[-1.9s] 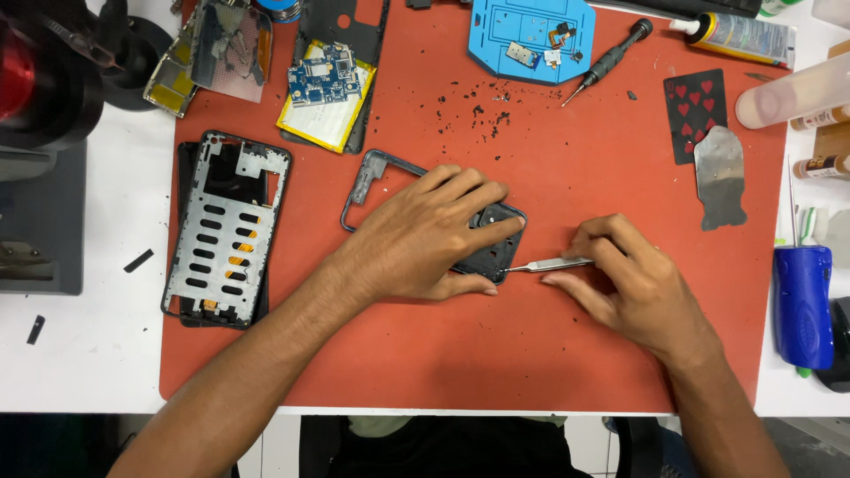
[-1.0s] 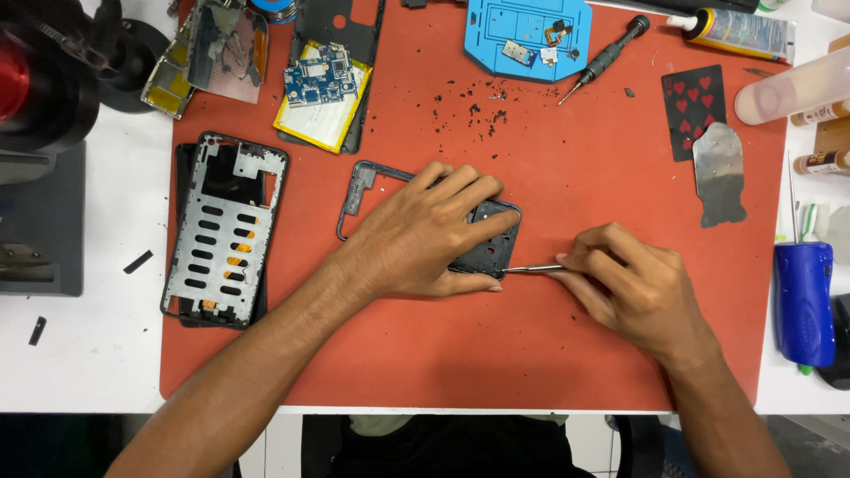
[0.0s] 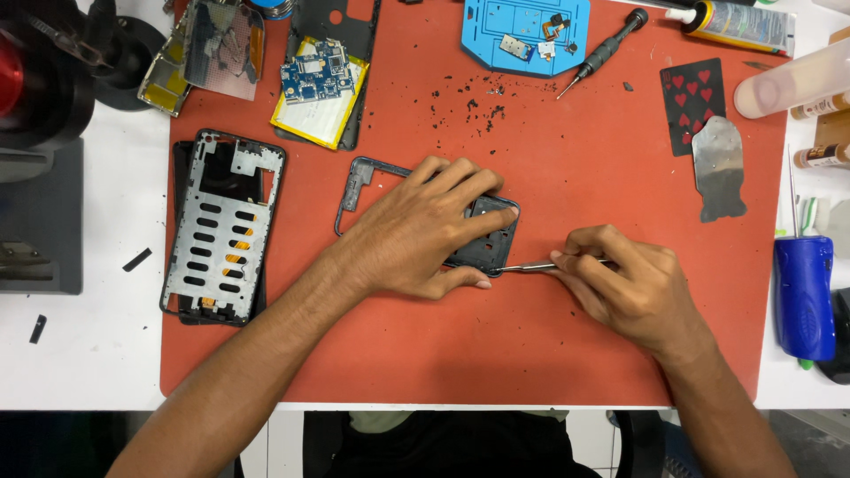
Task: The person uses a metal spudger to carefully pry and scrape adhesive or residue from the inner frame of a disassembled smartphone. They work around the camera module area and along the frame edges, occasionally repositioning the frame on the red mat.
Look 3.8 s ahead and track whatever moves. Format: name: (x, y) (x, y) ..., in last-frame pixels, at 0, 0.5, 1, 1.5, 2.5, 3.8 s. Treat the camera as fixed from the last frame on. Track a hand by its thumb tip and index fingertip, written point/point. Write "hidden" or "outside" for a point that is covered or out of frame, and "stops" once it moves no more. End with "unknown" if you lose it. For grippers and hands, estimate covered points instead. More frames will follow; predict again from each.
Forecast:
black phone inner frame: (426, 216) (428, 217) (427, 217) (427, 217) (428, 217) (432, 237)
metal spudger: (575, 264) (576, 266) (576, 269) (576, 268) (577, 270) (593, 281)
left hand: (485, 289)/(511, 218) (485, 291)/(511, 218) (487, 290)/(510, 219) (486, 290)/(509, 219) (488, 290)/(509, 219) (513, 276)/(506, 270)
right hand: (557, 253)/(582, 271) (559, 254)/(574, 274) (557, 256)/(577, 273) (559, 250)/(580, 279) (557, 255)/(569, 276) (534, 279)/(525, 271)

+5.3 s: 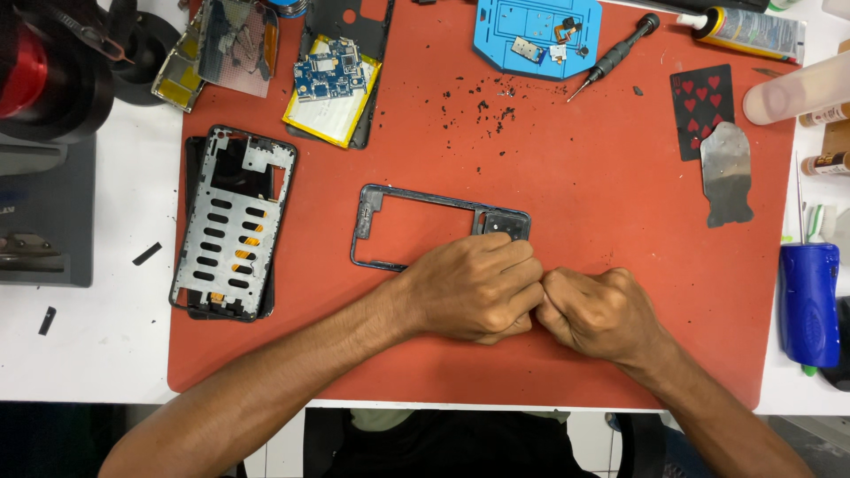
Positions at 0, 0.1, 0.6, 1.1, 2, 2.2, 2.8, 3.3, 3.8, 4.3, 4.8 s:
metal spudger: hidden hidden hidden (560, 274) (610, 256) (613, 249) (566, 194) (562, 200) (565, 217) (591, 252) (603, 275)
left hand: (525, 299)/(512, 297) (524, 300)/(510, 297) (514, 274)/(491, 274) (475, 139)/(466, 154) (500, 300)/(526, 248) (504, 299)/(529, 259) (492, 308)/(519, 233) (496, 301)/(539, 207) (496, 298)/(540, 210) (502, 297)/(517, 222) (503, 299)/(517, 235)
right hand: (537, 287)/(567, 314) (537, 286)/(568, 313) (540, 289)/(564, 306) (532, 268)/(552, 267) (580, 260)/(553, 264) (576, 261)/(552, 260) (545, 242)/(531, 256) (536, 264)/(524, 259) (544, 261)/(523, 262) (570, 257)/(542, 263) (553, 280)/(549, 276)

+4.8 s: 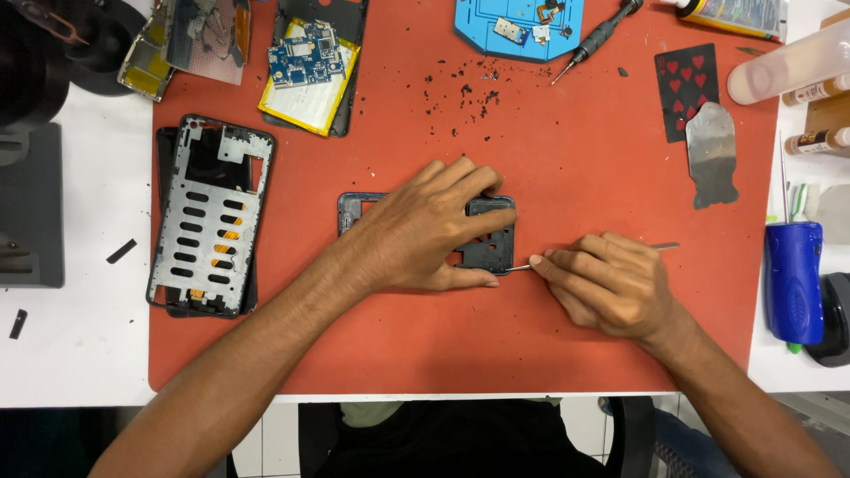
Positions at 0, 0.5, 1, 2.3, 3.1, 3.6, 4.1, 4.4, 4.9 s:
right hand: (542, 264)/(538, 260) (545, 261)/(539, 261) (546, 261)/(538, 258) (560, 266)/(546, 262) (557, 265)/(552, 255) (554, 261)/(555, 261) (550, 260)/(551, 257) (541, 268)/(545, 246) (545, 270)/(548, 244)

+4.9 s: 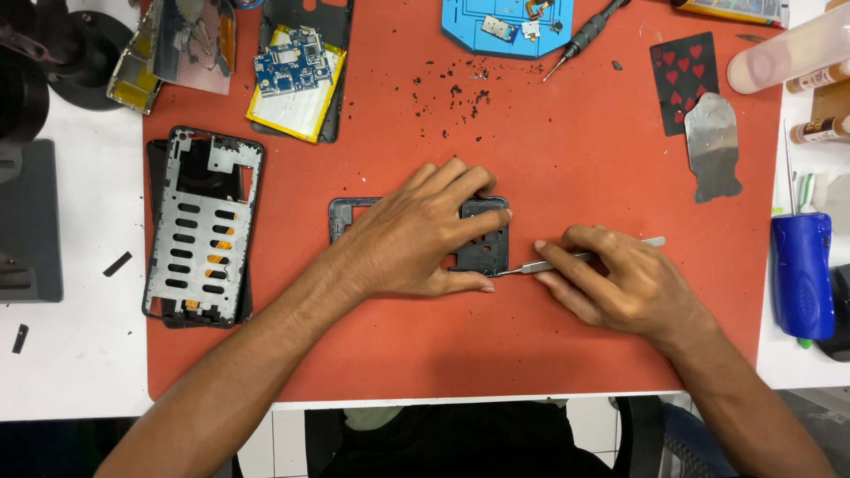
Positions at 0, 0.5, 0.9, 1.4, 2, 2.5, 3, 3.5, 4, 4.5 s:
metal spudger: (580, 258) (579, 256) (581, 257) (581, 257) (580, 263) (581, 260) (577, 258) (588, 244) (584, 242) (603, 245)
left hand: (488, 293)/(502, 219) (488, 293)/(502, 219) (489, 298)/(502, 219) (489, 299)/(502, 220) (488, 298)/(501, 219) (490, 298)/(503, 219) (488, 295)/(503, 218) (501, 249)/(495, 180) (502, 242)/(493, 183) (501, 257)/(505, 191)
right hand: (543, 270)/(544, 243) (537, 272)/(543, 242) (550, 256)/(544, 253) (537, 268)/(544, 242) (556, 252)/(581, 276) (560, 252)/(571, 264) (558, 253)/(577, 264) (561, 239)/(574, 240) (562, 235)/(584, 241) (557, 241)/(555, 222)

